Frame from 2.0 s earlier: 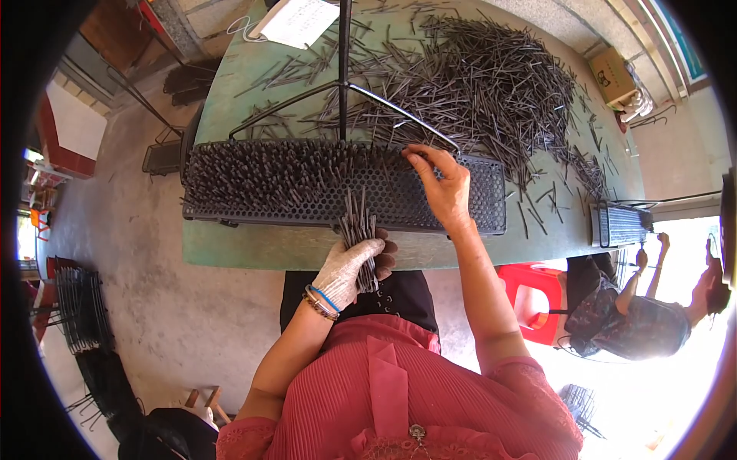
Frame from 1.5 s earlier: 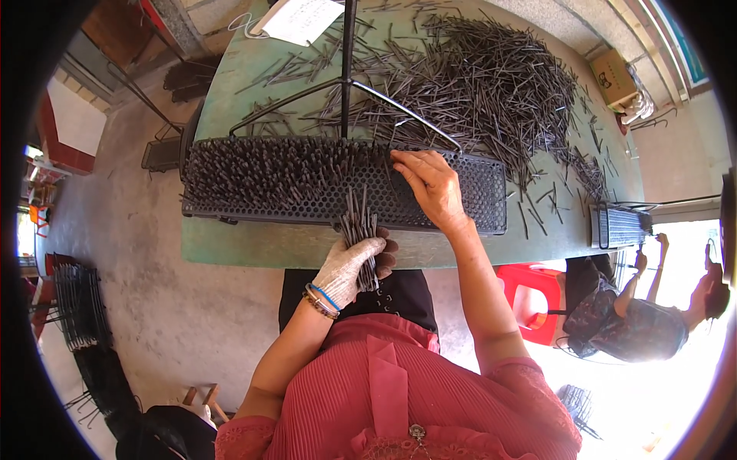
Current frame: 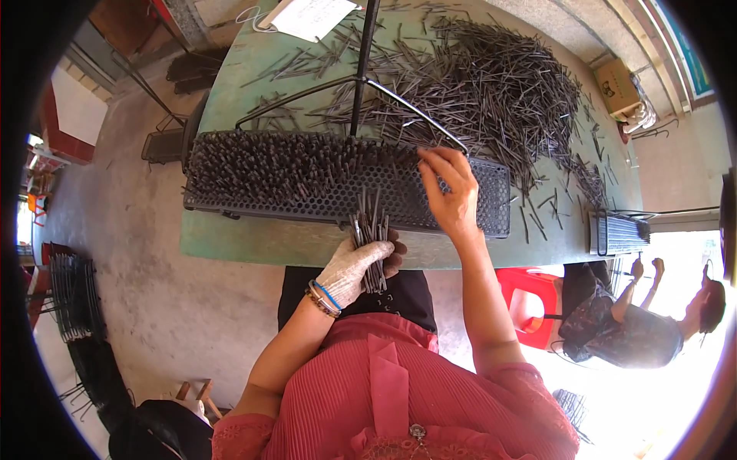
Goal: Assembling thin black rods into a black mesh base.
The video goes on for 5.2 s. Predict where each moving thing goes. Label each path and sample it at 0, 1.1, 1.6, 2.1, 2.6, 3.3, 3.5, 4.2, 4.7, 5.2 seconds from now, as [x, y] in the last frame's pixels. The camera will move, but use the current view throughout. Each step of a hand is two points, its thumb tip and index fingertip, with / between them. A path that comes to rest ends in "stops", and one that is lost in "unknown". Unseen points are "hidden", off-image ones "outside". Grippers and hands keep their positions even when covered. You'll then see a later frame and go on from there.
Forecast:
bundle of thin black rods: [372, 239] [360, 240] [361, 240] [352, 244] [326, 239] [347, 238] [357, 239] [360, 244] [364, 232] [365, 237]
thin black rod: hidden [390, 186] [390, 186] [389, 193] [408, 222] [390, 251] [388, 245] [380, 239] hidden hidden
thin black rod: hidden hidden hidden hidden hidden hidden hidden hidden [410, 164] [406, 138]
left hand: [387, 244]/[393, 239] [375, 248]/[378, 246] [376, 248]/[379, 249] [367, 250]/[369, 245] [343, 246]/[345, 240] [366, 248]/[366, 245] [372, 251]/[371, 246] [375, 253]/[375, 248] [378, 239]/[382, 231] [373, 239]/[378, 243]
right hand: [421, 171]/[419, 157] [414, 242]/[397, 224] [405, 232]/[395, 215] [394, 214]/[401, 207] [415, 220]/[419, 217] [406, 234]/[393, 224] [395, 231]/[382, 217] [384, 230]/[368, 205] [421, 161]/[416, 155] [414, 145]/[419, 139]

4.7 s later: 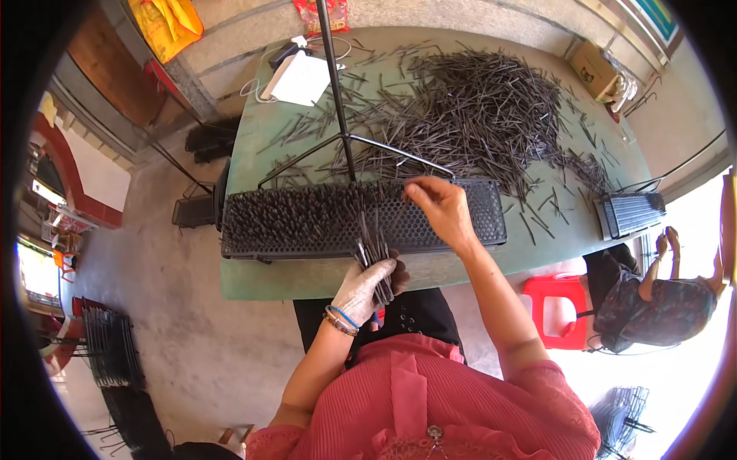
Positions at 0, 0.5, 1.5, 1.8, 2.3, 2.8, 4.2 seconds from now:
thin black rod: [402, 195] [396, 175] [380, 181] [381, 183] [386, 181] hidden hidden
thin black rod: hidden hidden hidden hidden hidden [389, 238] [364, 189]
left hand: [387, 263]/[391, 257] [384, 264]/[391, 269] [387, 269]/[392, 270] [388, 268]/[394, 273] [388, 271]/[392, 272] [389, 273]/[395, 276] [383, 271]/[389, 271]
right hand: [410, 191]/[406, 187] [403, 179]/[407, 173] [392, 191]/[386, 179] [395, 190]/[387, 177] [397, 190]/[392, 175] [392, 210]/[390, 211] [371, 196]/[369, 186]

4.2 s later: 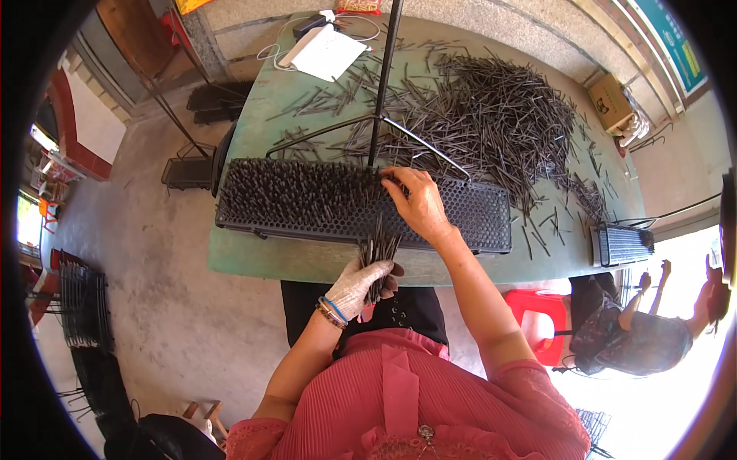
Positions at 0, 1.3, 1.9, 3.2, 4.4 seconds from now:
thin black rod: hidden hidden [404, 216] [403, 178] [394, 178]
left hand: [386, 263]/[392, 264] [392, 264]/[397, 267] [401, 270]/[403, 269] stops
right hand: [387, 184]/[387, 174] [391, 187]/[388, 173] [419, 185]/[411, 184] [415, 179]/[412, 170] [401, 184]/[400, 173]

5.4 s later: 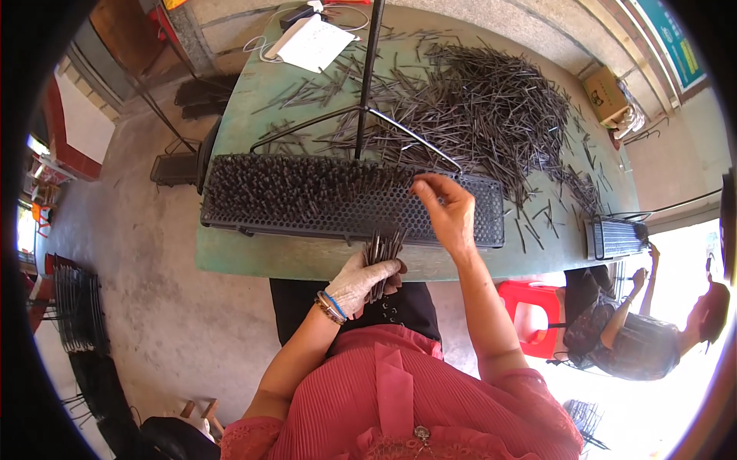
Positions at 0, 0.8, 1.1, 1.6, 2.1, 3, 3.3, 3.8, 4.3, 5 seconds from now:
bundle of thin black rods: [380, 260] [378, 258] [374, 256] [367, 257] [362, 257] [360, 258] [357, 258] [363, 268] stops
thin black rod: hidden hidden hidden [387, 213] [388, 198] [376, 175] [375, 175] [379, 180] [374, 181] [370, 180]
left hand: [396, 265]/[398, 258] [392, 260]/[394, 257] [388, 258]/[390, 257] [381, 259]/[384, 253] [369, 249]/[376, 246] [349, 233]/[376, 249] [365, 247]/[375, 252] [371, 254]/[384, 264] [366, 265]/[376, 271] [370, 263]/[379, 267]
right hand: [417, 186]/[416, 180] [406, 182]/[408, 170] [397, 203]/[400, 197] [397, 186]/[397, 183] [399, 169]/[397, 169] [380, 184]/[380, 170] [381, 184]/[380, 170] [386, 185]/[386, 174] [380, 185]/[383, 176] [373, 184]/[376, 174]

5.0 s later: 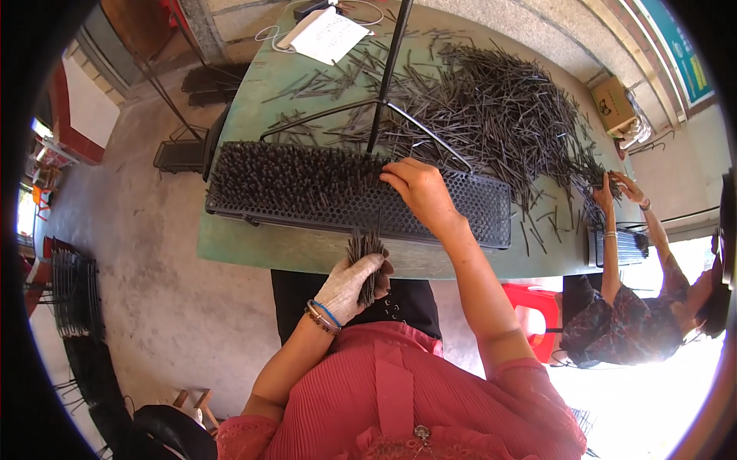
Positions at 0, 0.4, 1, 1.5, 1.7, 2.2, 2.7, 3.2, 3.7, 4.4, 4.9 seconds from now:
bundle of thin black rods: [365, 262] [364, 258] [365, 256] [380, 250] [381, 252] [376, 254] [375, 255] [375, 256] [373, 253] [362, 248] [370, 253]
thin black rod: hidden hidden [381, 224] [412, 202] [413, 168] [401, 176] [406, 174] [402, 173] hidden hidden hidden
thin black rod: hidden hidden hidden hidden hidden hidden hidden hidden hidden [384, 223] [388, 175]
left hand: [378, 258]/[386, 263] [373, 256]/[378, 261] [375, 257]/[380, 258] [396, 247]/[401, 254] [394, 246]/[398, 246] [389, 251]/[394, 248] [387, 252]/[391, 252] [388, 254]/[392, 252] [384, 252]/[390, 249] [373, 250]/[382, 242] [384, 251]/[389, 244]
right hand: [384, 179]/[388, 169] [393, 175]/[395, 165] [386, 203]/[391, 198] [427, 185]/[425, 186] [425, 172]/[427, 166] [407, 183]/[411, 173] [407, 183]/[414, 164] [407, 184]/[407, 169] [389, 215]/[388, 205] [387, 204]/[381, 204] [397, 169]/[399, 161]

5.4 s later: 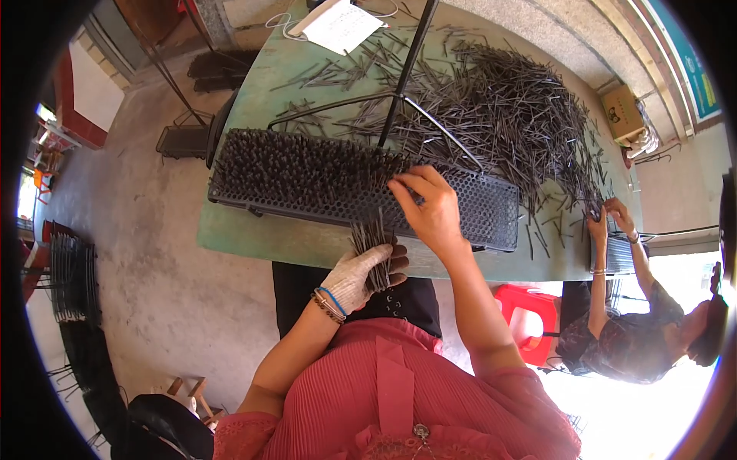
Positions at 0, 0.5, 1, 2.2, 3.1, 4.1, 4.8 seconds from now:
thin black rod: hidden [392, 231] [402, 168] [394, 177] hidden hidden hidden
thin black rod: hidden hidden hidden hidden [389, 227] [385, 171] [382, 174]
right hand: [394, 187]/[400, 176] [398, 216]/[397, 216] [409, 172]/[413, 162] [399, 185]/[401, 173] [393, 209]/[393, 209] [392, 174]/[394, 163] [387, 183]/[388, 167]

